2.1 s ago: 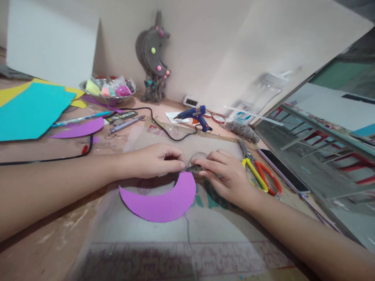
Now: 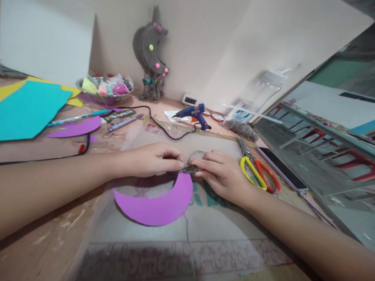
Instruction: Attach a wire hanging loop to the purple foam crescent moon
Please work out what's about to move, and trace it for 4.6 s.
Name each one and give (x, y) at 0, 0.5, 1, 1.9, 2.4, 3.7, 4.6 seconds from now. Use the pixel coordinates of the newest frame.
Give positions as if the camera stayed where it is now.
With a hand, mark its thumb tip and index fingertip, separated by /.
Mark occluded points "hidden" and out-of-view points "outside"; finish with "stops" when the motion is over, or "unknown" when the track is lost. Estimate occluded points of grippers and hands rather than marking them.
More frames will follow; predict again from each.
purple foam crescent moon: (158, 211) (160, 210) (166, 207) (165, 199) stops
small metal snips: (192, 169) (193, 169) (206, 175) (209, 178) (202, 162) (197, 165) (197, 165)
right hand: (196, 173)/(189, 163) (197, 171)/(190, 163) (196, 174)/(195, 177) (199, 174)/(199, 176) (203, 165)/(196, 157) (199, 167)/(194, 160) (199, 170)/(194, 162)

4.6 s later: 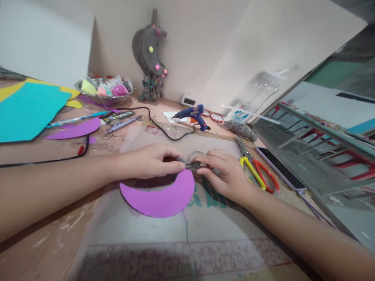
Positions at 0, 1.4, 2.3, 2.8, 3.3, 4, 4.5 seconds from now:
purple foam crescent moon: (163, 202) (161, 206) (161, 207) (164, 203) (169, 196) (168, 194) (173, 194)
small metal snips: (196, 166) (194, 168) (194, 169) (199, 163) (212, 170) (221, 145) (217, 134)
left hand: (184, 167)/(176, 173) (186, 169)/(174, 175) (185, 169)/(176, 176) (185, 168)/(177, 175) (184, 159)/(178, 168) (185, 157)/(176, 164) (184, 155)/(177, 164)
right hand: (198, 171)/(193, 163) (197, 172)/(191, 164) (197, 174)/(191, 165) (201, 166)/(196, 159) (195, 173)/(199, 176) (211, 145)/(212, 154) (219, 137)/(209, 132)

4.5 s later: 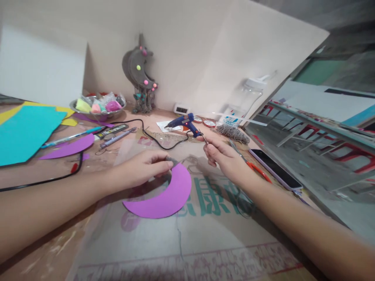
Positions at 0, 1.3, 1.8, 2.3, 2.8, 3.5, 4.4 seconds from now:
purple foam crescent moon: (164, 205) (170, 205) (161, 210) (155, 217) stops
small metal snips: (206, 141) (193, 155) (190, 169) (186, 165) (185, 170) (183, 172) (185, 169)
right hand: (207, 144)/(198, 140) (182, 160)/(193, 169) (179, 172)/(188, 182) (190, 169)/(185, 165) (190, 173)/(185, 169) stops

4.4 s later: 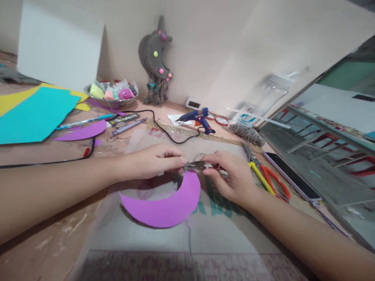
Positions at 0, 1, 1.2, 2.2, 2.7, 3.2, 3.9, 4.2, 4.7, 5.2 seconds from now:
purple foam crescent moon: (166, 212) (164, 211) (166, 212) (173, 196) (172, 196) (173, 196) (171, 199) (169, 205) (168, 205) (166, 203)
small metal snips: (198, 165) (194, 170) (200, 164) (214, 171) (214, 173) (215, 172) (214, 172) (212, 174) (212, 175) (204, 167)
right hand: (204, 171)/(201, 163) (199, 174)/(197, 168) (204, 169)/(201, 163) (198, 171)/(202, 178) (198, 172)/(201, 179) (199, 171)/(201, 178) (196, 170)/(200, 178) (195, 173)/(199, 181) (194, 175)/(198, 182) (205, 171)/(196, 161)

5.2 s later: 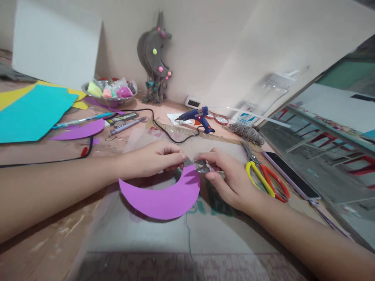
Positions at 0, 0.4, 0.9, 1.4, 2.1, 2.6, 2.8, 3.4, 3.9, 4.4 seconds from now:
purple foam crescent moon: (165, 203) (168, 201) (165, 206) (164, 205) (162, 211) (161, 206) (161, 207) (164, 205) (167, 197) (167, 197)
small metal snips: (204, 167) (198, 163) (194, 166) (194, 166) (194, 167) (196, 166) (194, 167) (203, 164) (208, 173) (208, 172)
left hand: (188, 157)/(176, 169) (185, 158)/(176, 168) (184, 160)/(176, 172) (185, 161)/(177, 173) (183, 162)/(176, 174) (184, 161)/(176, 174) (184, 161)/(175, 174) (185, 159)/(177, 173) (190, 164)/(176, 172) (187, 163)/(177, 173)
right hand: (205, 171)/(196, 160) (204, 166)/(197, 160) (201, 170)/(196, 162) (200, 169)/(194, 163) (199, 170)/(194, 164) (201, 170)/(195, 162) (200, 171)/(194, 164) (201, 170)/(200, 165) (199, 176)/(199, 178) (199, 174)/(199, 177)

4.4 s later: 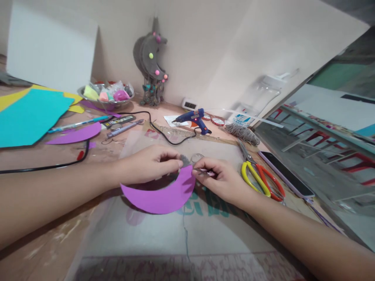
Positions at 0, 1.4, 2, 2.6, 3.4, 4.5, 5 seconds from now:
purple foam crescent moon: (164, 199) (162, 206) (161, 207) (160, 209) (161, 207) (172, 198) (169, 206)
small metal snips: (204, 173) (205, 164) (192, 167) (191, 168) (192, 169) (204, 174) (200, 181)
left hand: (183, 164)/(174, 174) (184, 160)/(172, 171) (183, 161)/(173, 174) (183, 162)/(173, 175) (183, 161)/(173, 175) (186, 161)/(181, 165) (185, 162)/(183, 167)
right hand: (195, 175)/(196, 179) (202, 170)/(196, 160) (200, 170)/(193, 162) (198, 170)/(193, 163) (198, 173)/(193, 165) (194, 176)/(197, 182) (194, 182)/(195, 187)

